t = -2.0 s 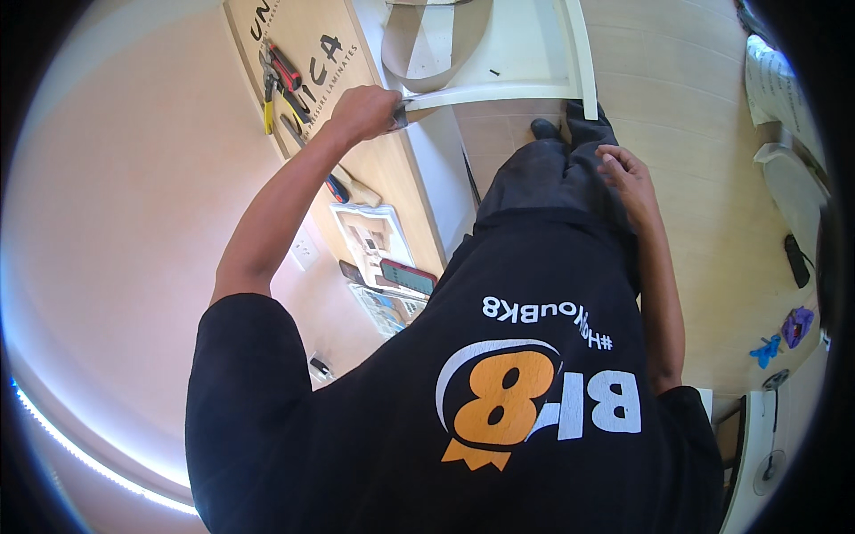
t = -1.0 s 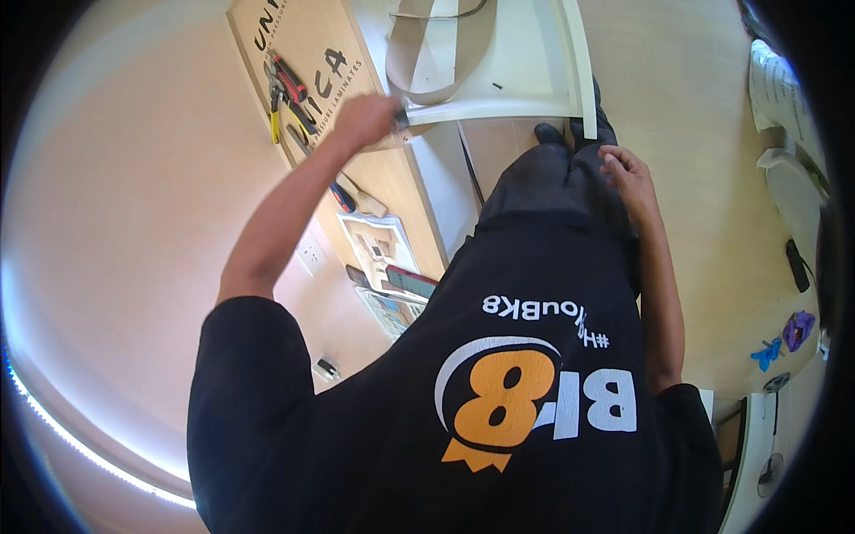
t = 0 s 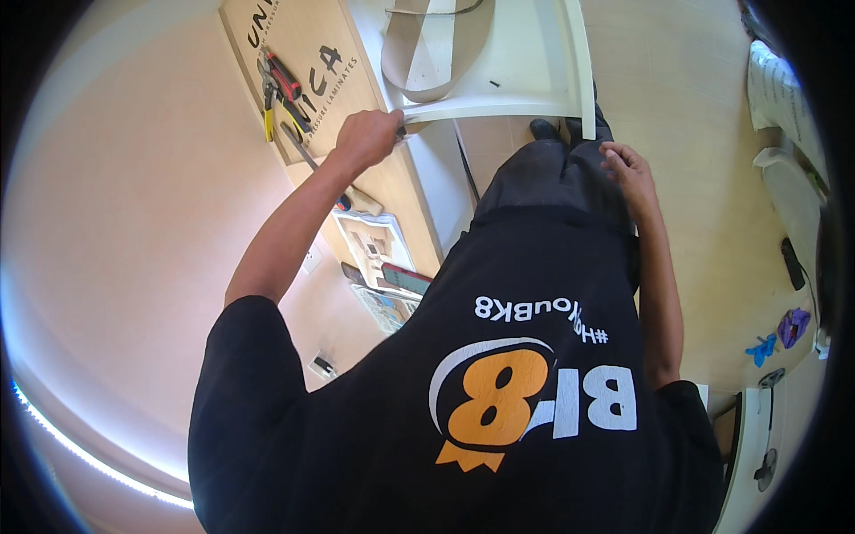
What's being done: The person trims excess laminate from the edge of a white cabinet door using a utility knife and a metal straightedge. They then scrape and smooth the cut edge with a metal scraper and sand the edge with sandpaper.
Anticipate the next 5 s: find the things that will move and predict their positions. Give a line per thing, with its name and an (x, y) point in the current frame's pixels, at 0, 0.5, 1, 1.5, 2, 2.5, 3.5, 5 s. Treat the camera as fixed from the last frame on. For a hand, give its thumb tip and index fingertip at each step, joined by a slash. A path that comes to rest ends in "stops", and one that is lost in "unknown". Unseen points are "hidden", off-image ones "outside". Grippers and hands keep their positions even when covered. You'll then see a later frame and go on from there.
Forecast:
gray sandpaper sheet: (399, 129) (369, 61) (385, 94) (396, 232) (403, 230) (419, 208) (407, 199) (344, 196)
left hand: (393, 138)/(388, 125) (376, 78)/(363, 65) (387, 101)/(373, 91) (391, 221)/(388, 223) (401, 222)/(400, 222) (417, 199)/(417, 207) (402, 196)/(402, 203) (335, 199)/(336, 197)
right hand: (609, 149)/(602, 145) (607, 152)/(600, 149) (588, 151)/(594, 161) (398, 124)/(405, 88) (382, 93)/(405, 72) outside outside (443, 108)/(438, 86)

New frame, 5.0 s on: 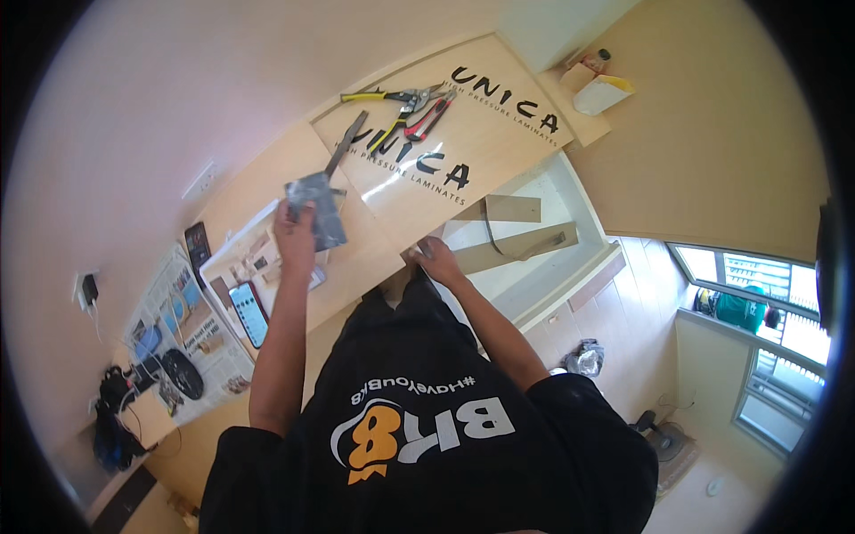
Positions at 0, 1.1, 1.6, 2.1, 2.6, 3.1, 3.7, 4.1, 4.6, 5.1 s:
gray sandpaper sheet: (317, 211) (258, 181) stops
metal file with blue and orange handle: (337, 158) (337, 158) (337, 155) (304, 187) (293, 199) stops
yellow-handled tin snips: (399, 107) (399, 107) (399, 107) (399, 107) (406, 131) (293, 174) stops
red and black utility knife: (430, 117) (430, 117) (430, 117) (431, 96) (425, 109) (298, 147) (306, 157) stops
left hand: (307, 201)/(304, 198) (405, 233)/(396, 223) (341, 173)/(326, 149) (311, 198)/(296, 180) (353, 166)/(330, 143) (296, 196)/(294, 195) (322, 215)/(318, 203) (446, 300)/(474, 320) (519, 343)/(534, 362) (512, 478)/(505, 482)
right hand: (413, 251)/(423, 234) (421, 303)/(425, 292) (424, 150)/(454, 138) (406, 119)/(443, 91) (411, 141)/(424, 101) (300, 176)/(303, 134) (365, 172)/(364, 155) (414, 298)/(437, 275) (435, 422)/(479, 404) (493, 481)/(516, 475)

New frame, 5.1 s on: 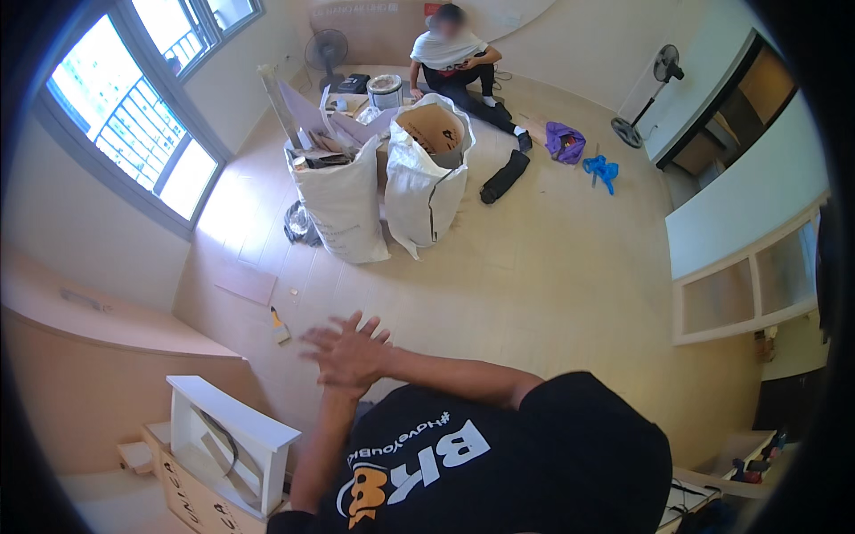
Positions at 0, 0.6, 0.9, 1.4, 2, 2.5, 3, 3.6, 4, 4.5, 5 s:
left hand: (324, 335)/(353, 312) (256, 328)/(271, 326) (279, 383)/(286, 384) (405, 390)/(421, 388) (430, 330)/(440, 338) (462, 364)/(465, 357) (475, 383)/(479, 377) (476, 426)/(476, 420) (485, 449)/(487, 441) (493, 473)/(498, 463) (488, 481)/(491, 473)
right hand: (320, 382)/(303, 354) (398, 322)/(402, 321) (254, 294)/(249, 295) (123, 289)/(116, 309) (83, 282)/(72, 320) (318, 385)/(318, 391) (331, 419)/(330, 418) (335, 471)/(336, 468) (343, 471)/(344, 466) (357, 482)/(360, 478) (349, 465)/(353, 462)

